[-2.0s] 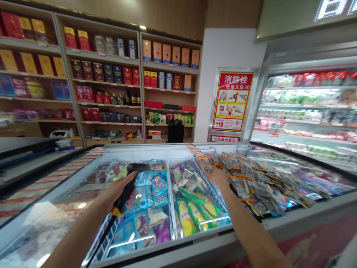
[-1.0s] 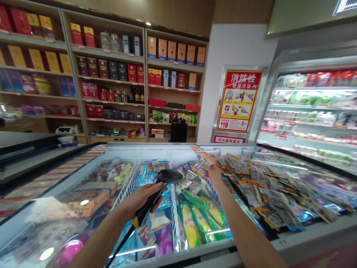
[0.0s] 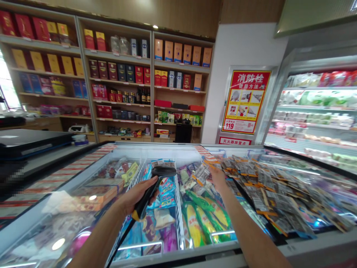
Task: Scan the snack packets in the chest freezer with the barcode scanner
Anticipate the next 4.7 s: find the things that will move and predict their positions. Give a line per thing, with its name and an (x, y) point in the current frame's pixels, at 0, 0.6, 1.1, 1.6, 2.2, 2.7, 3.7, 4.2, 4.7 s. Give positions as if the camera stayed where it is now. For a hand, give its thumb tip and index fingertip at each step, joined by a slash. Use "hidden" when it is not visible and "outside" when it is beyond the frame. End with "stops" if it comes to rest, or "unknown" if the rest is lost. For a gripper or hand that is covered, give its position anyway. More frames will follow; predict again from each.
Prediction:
black and yellow barcode scanner: (155, 183) (153, 186) (155, 186) (158, 181) (150, 179) (107, 188) (122, 193) (155, 190) (154, 190)
clear snack packet with orange ends: (201, 172) (197, 168) (198, 167) (198, 169) (196, 170) (180, 169) hidden hidden hidden
clear snack packet with blue ends: hidden hidden hidden hidden hidden hidden hidden (231, 183) (202, 174)
left hand: (158, 176)/(157, 189) (157, 177)/(157, 188) (159, 178)/(159, 189) (164, 176)/(161, 185) (156, 173)/(154, 184) (117, 178)/(114, 194) (129, 180)/(129, 194) (164, 181)/(160, 193) (161, 181)/(158, 194)
right hand: (209, 167)/(209, 169) (201, 174)/(204, 171) (200, 175)/(203, 170) (200, 175)/(202, 171) (199, 175)/(201, 171) (182, 170)/(185, 164) (196, 170)/(196, 166) (231, 189)/(234, 189) (208, 179)/(206, 170)

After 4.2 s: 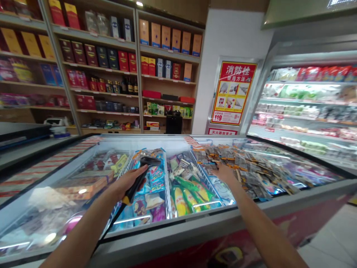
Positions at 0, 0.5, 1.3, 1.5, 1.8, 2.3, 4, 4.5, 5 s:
black and yellow barcode scanner: (142, 173) (140, 173) (137, 173) (136, 174) (137, 175) (146, 172) (112, 167) (86, 177) (120, 170)
clear snack packet with blue ends: (213, 167) (186, 159) (178, 159) (177, 159) (177, 159) (178, 155) hidden hidden (150, 152)
left hand: (150, 165)/(147, 176) (147, 164)/(145, 176) (143, 166)/(142, 176) (142, 166)/(140, 176) (143, 167)/(143, 175) (147, 162)/(153, 171) (119, 156)/(119, 168) (95, 165)/(95, 180) (127, 162)/(125, 173)
right hand: (213, 171)/(215, 171) (192, 164)/(191, 157) (186, 165)/(185, 156) (185, 165)/(185, 157) (184, 164)/(185, 156) (183, 162)/(187, 156) unknown

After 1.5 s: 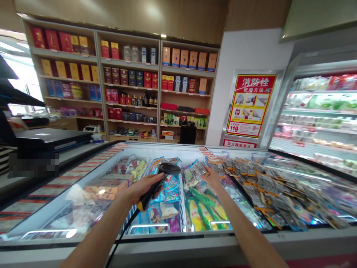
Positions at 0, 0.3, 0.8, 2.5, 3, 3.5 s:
black and yellow barcode scanner: (160, 180) (160, 181) (168, 180) (140, 172) (119, 179) (145, 175)
clear snack packet with blue ends: (197, 170) (197, 170) (198, 166) hidden hidden (171, 161)
left hand: (165, 174)/(162, 183) (166, 174)/(165, 182) (169, 170)/(174, 179) (146, 162)/(144, 173) (126, 169)/(125, 182) (151, 168)/(149, 179)

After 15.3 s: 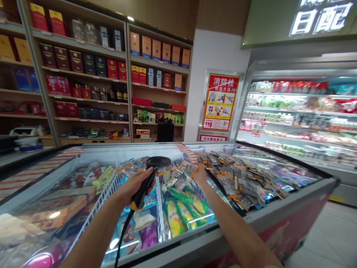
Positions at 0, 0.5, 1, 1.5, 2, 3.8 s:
black and yellow barcode scanner: (150, 176) (138, 176) (142, 175) (173, 181) (167, 182) (125, 184)
clear snack packet with orange ends: (173, 165) (161, 165) hidden hidden hidden hidden
clear snack packet with orange ends: hidden hidden hidden (223, 181) (212, 179) hidden
left hand: (154, 169)/(154, 179) (140, 168)/(142, 178) (146, 169)/(148, 177) (177, 174)/(177, 183) (172, 174)/(170, 184) (132, 174)/(129, 186)

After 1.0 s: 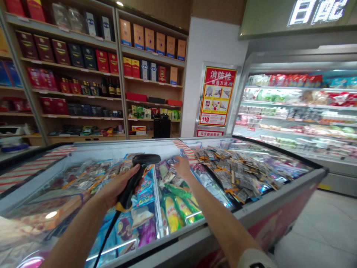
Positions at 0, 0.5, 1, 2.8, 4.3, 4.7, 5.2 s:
black and yellow barcode scanner: (137, 173) (170, 179) (163, 179) (118, 184) (153, 177) (153, 176) (138, 174)
clear snack packet with orange ends: hidden (220, 176) (209, 174) hidden hidden hidden hidden
clear snack packet with orange ends: hidden hidden hidden hidden (200, 156) (191, 160) (184, 163)
left hand: (141, 167)/(143, 176) (174, 171)/(174, 180) (168, 172)/(167, 182) (125, 173)/(123, 186) (156, 167)/(158, 178) (156, 168)/(158, 178) (141, 165)/(144, 175)
right hand: (176, 165)/(176, 158) (217, 178)/(224, 174) (207, 177)/(212, 174) unknown

